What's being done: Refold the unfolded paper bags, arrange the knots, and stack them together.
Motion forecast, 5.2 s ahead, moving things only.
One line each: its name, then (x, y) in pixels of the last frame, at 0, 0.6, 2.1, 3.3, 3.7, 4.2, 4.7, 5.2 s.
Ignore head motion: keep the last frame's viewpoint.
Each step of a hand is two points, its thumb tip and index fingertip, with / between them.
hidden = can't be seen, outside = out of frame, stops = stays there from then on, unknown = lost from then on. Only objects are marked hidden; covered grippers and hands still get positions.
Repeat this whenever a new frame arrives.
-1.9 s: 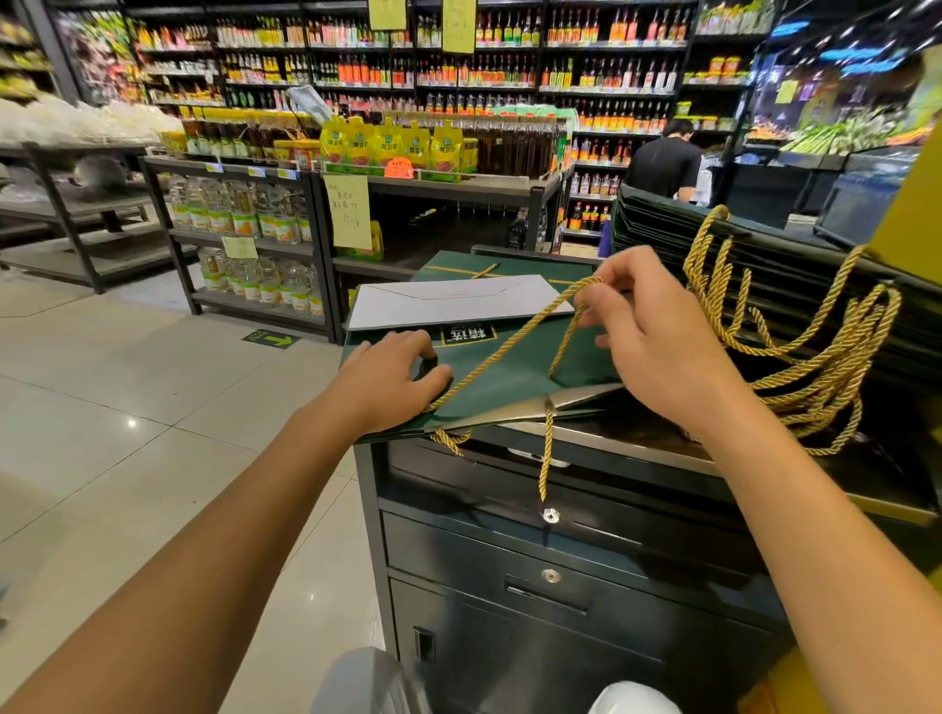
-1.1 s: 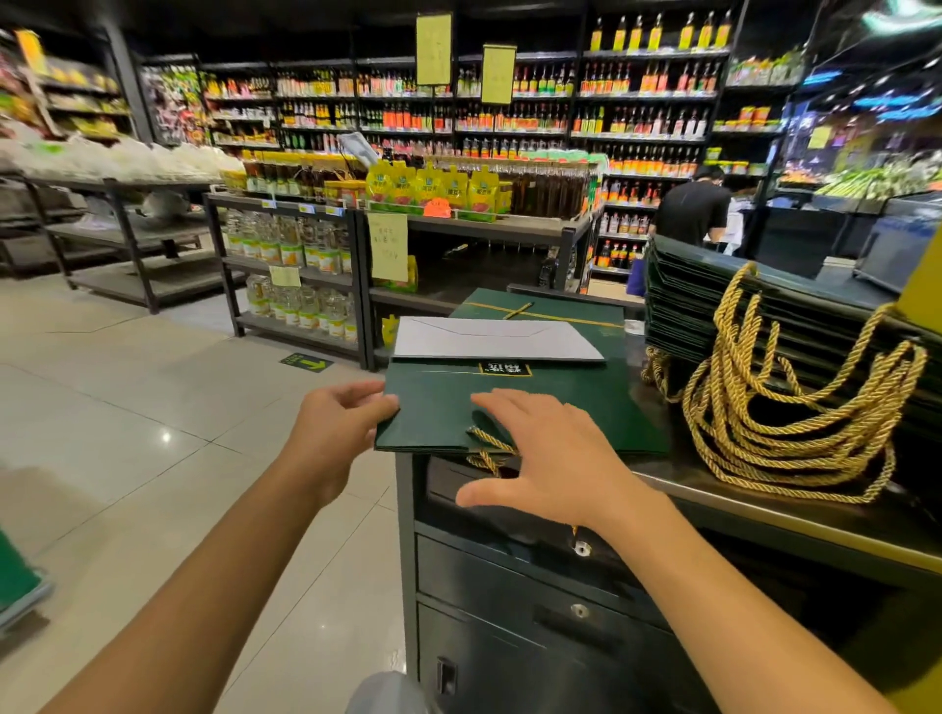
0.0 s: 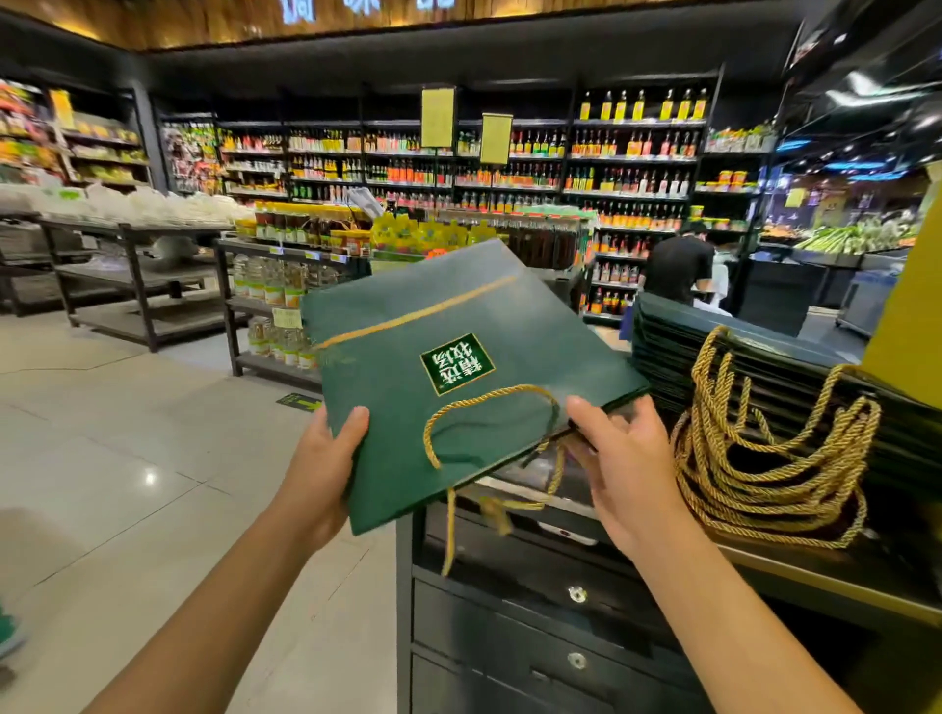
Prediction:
green paper bag with gold rope handles: (464, 365) (467, 427) (481, 436) (475, 434) (477, 432) (463, 400) (535, 265) (738, 293)
left hand: (366, 409)/(372, 393) (389, 425)/(382, 431) (458, 433)/(466, 417) (393, 394)/(406, 399) (421, 466)/(395, 434) (393, 448)/(346, 389) (451, 273)/(426, 239) (649, 290)/(615, 265)
right hand: (568, 405)/(588, 374) (547, 449)/(541, 418) (569, 461)/(538, 448) (567, 459)/(539, 447) (566, 460)/(570, 419) (552, 433)/(575, 377) (641, 277)/(659, 248) (854, 307)/(897, 315)

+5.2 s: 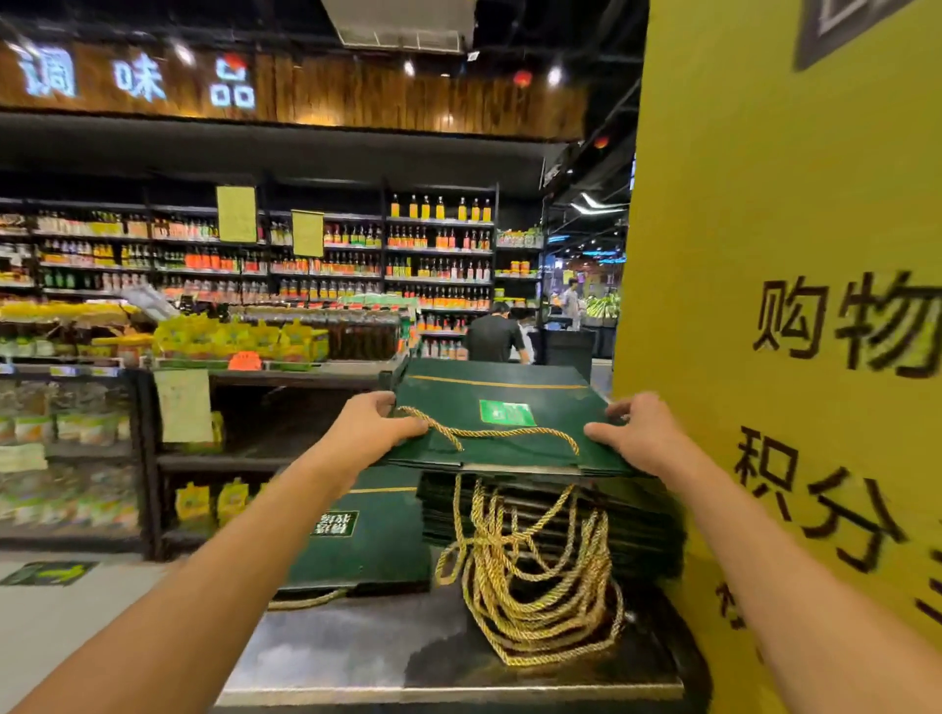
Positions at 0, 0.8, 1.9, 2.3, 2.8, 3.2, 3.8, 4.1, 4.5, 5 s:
green paper bag with gold rope handles: (506, 415) (524, 453) (525, 452) (532, 455) stops
green paper bag with gold rope handles: (346, 527) (346, 527) (346, 527) (346, 527) (347, 523) (339, 527) (313, 589) (312, 595) stops
left hand: (428, 430)/(400, 402) (507, 425)/(504, 397) (461, 406)/(443, 433) (298, 462)/(302, 466) (213, 560)/(196, 577) (196, 581)/(191, 573) (121, 708)/(112, 708) (117, 703)/(99, 678) (291, 576)/(263, 573) (301, 614)/(322, 616)
right hand: (582, 427)/(611, 425) (541, 448)/(558, 427) (544, 439)/(541, 447) (330, 427)/(326, 439) (358, 556)/(415, 542) (362, 561)/(407, 531) (408, 635)/(393, 620) (391, 621)/(382, 616) (387, 623)/(374, 620) (389, 622)/(380, 589)

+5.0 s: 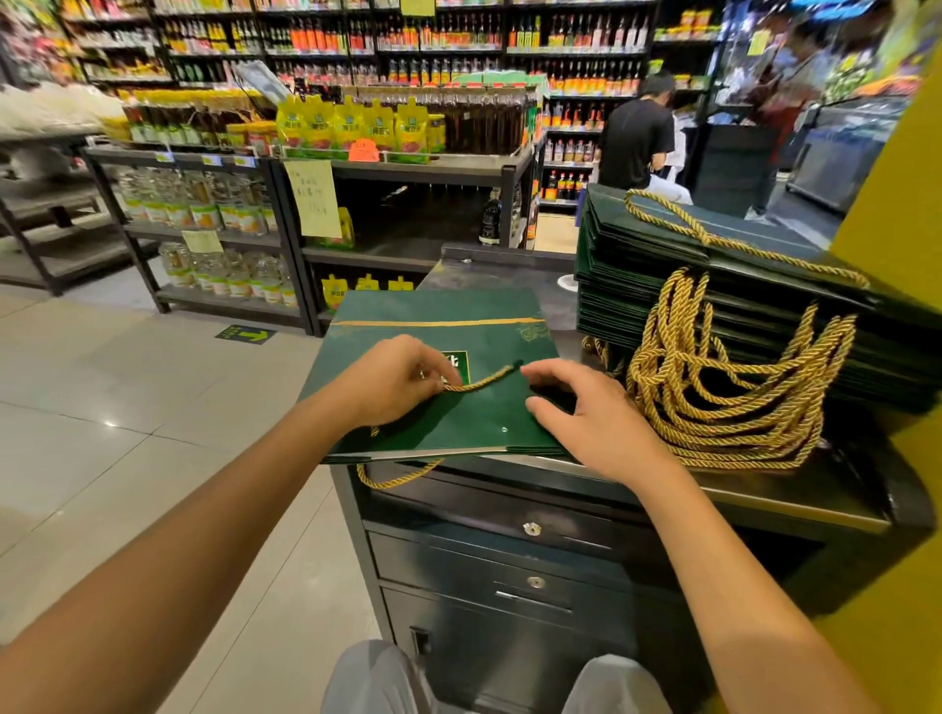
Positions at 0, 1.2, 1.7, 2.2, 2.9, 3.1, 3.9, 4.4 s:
left hand: (442, 379)/(461, 384) (491, 435)/(494, 410) (493, 426)/(496, 409) (489, 410)/(480, 408) (500, 425)/(492, 411) (492, 431)/(491, 421) (325, 406)/(293, 381) (270, 348)/(303, 353)
right hand: (529, 400)/(519, 369) (512, 397)/(500, 394) (509, 407)/(496, 405) (518, 416)/(502, 409) (520, 407)/(500, 401) (520, 412)/(503, 409) (507, 423)/(498, 409) (408, 402)/(386, 330)

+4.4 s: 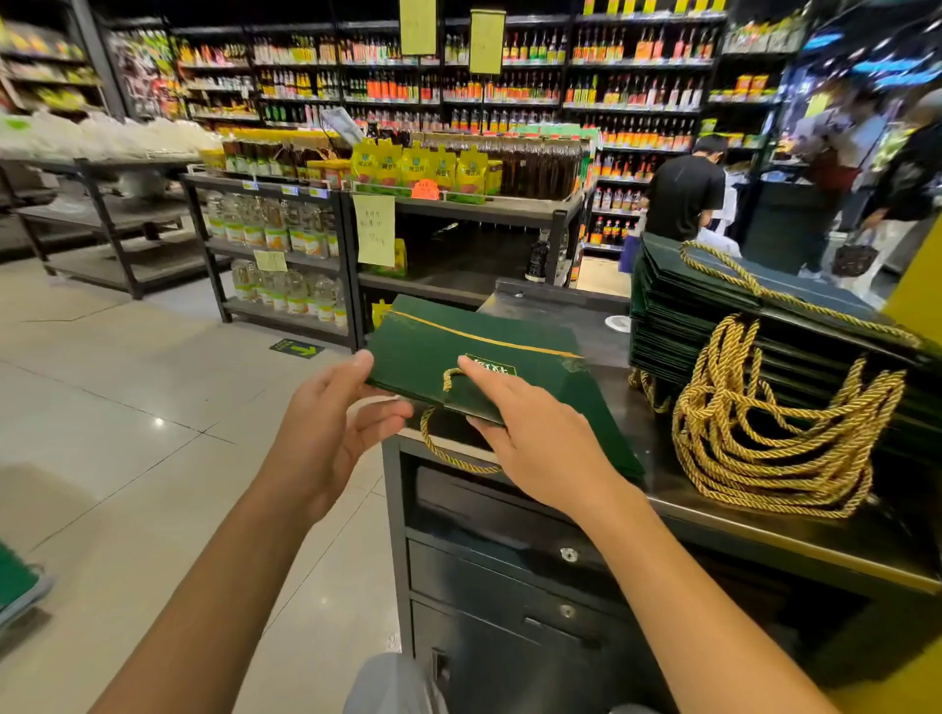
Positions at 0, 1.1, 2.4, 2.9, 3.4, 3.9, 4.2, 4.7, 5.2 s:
green paper bag with gold rope handles: (493, 377) (430, 379) (461, 386) (460, 387) (478, 386) (472, 389) (465, 388) stops
left hand: (362, 353)/(386, 360) (344, 395)/(349, 385) (573, 451)/(543, 417) (530, 408)/(534, 417) (518, 345)/(522, 356) (400, 422)/(430, 419) (416, 429)/(425, 432) (375, 347)/(385, 352) (368, 404)/(345, 390)
right hand: (471, 412)/(458, 347) (538, 437)/(522, 452) (555, 409)/(538, 389) stops

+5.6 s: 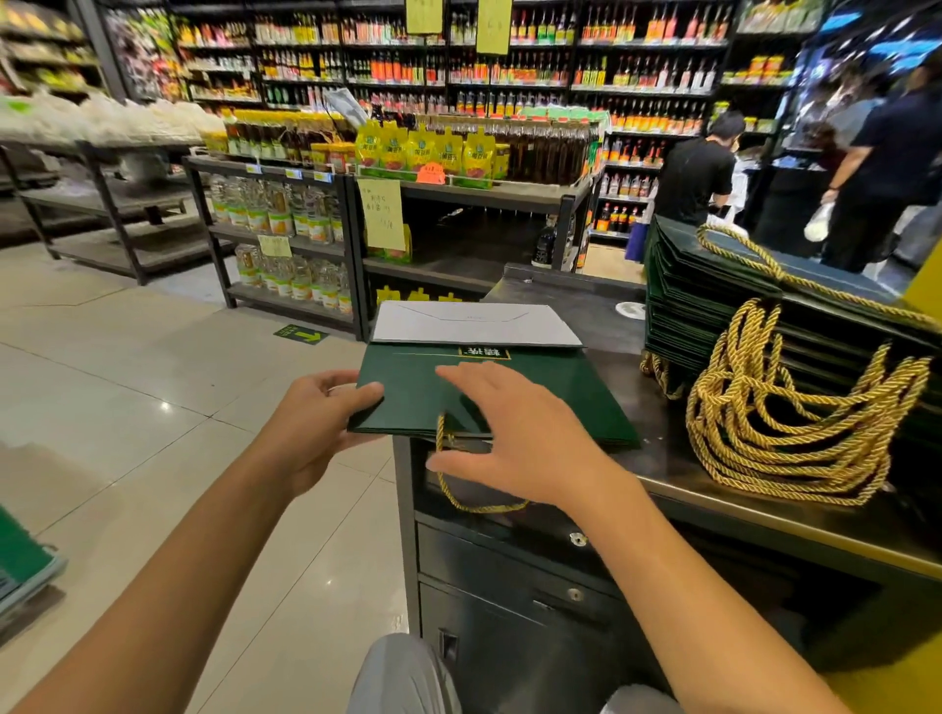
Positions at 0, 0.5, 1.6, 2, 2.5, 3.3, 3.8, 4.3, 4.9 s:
green paper bag with gold rope handles: (483, 371) (494, 221) (449, 363) (479, 372) (482, 369) (488, 370) (482, 373) stops
left hand: (381, 388)/(376, 376) (422, 381)/(434, 381) (344, 370)/(358, 346) (374, 363)/(366, 356) (537, 415)/(554, 408) (447, 383)/(448, 371) (434, 424)/(437, 419) (390, 345)/(413, 355) (402, 385)/(385, 379)
right hand: (427, 453)/(436, 358) (540, 279)/(548, 201) (562, 395)/(560, 370) (562, 400)/(539, 381) (569, 400)/(538, 385) (571, 399)/(542, 386) (568, 400)/(539, 387) (568, 401)/(539, 389) (560, 403)/(550, 374)

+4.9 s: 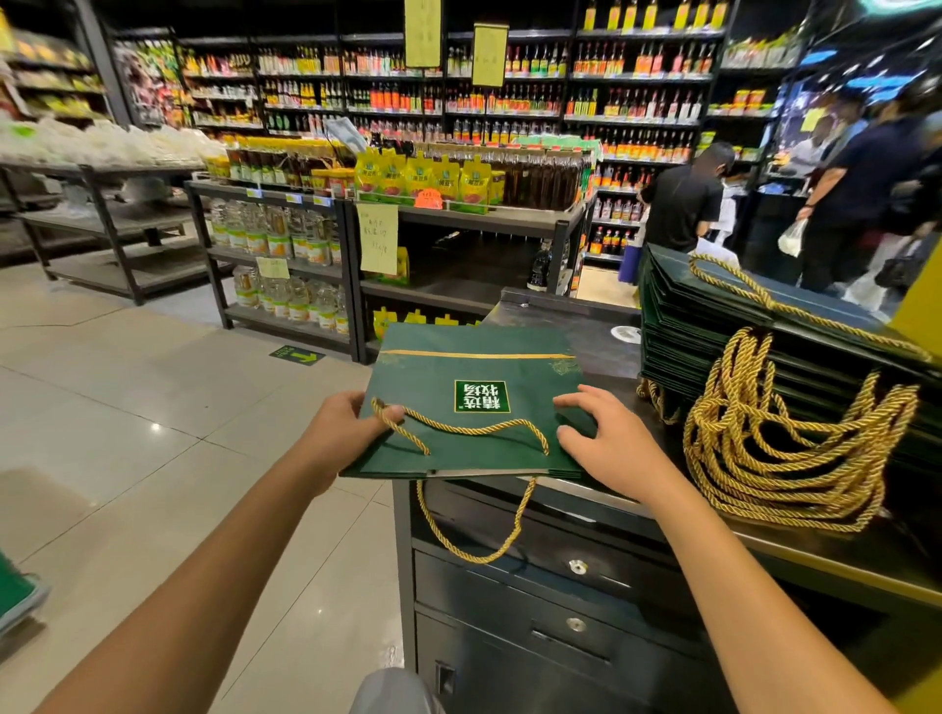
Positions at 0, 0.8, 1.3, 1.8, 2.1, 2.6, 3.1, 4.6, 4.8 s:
green paper bag with gold rope handles: (477, 397) (404, 283) (644, 177) (796, 266) (791, 299) (768, 326) (748, 349) (771, 317) (774, 311)
left hand: (401, 410)/(384, 403) (299, 290)/(271, 255) (533, 166)/(516, 175) (695, 244)/(665, 246) (689, 181)/(714, 156) (748, 307)/(729, 289) (732, 337)/(719, 313) (683, 234)/(668, 243) (695, 237)/(675, 253)
right hand: (558, 429)/(549, 400) (496, 303)/(524, 281) (761, 190)/(803, 215) (917, 294)/outside (882, 261)/(891, 252) (794, 317)/(813, 311) (778, 352)/(795, 328) (793, 284)/(796, 283) (803, 284)/(804, 289)

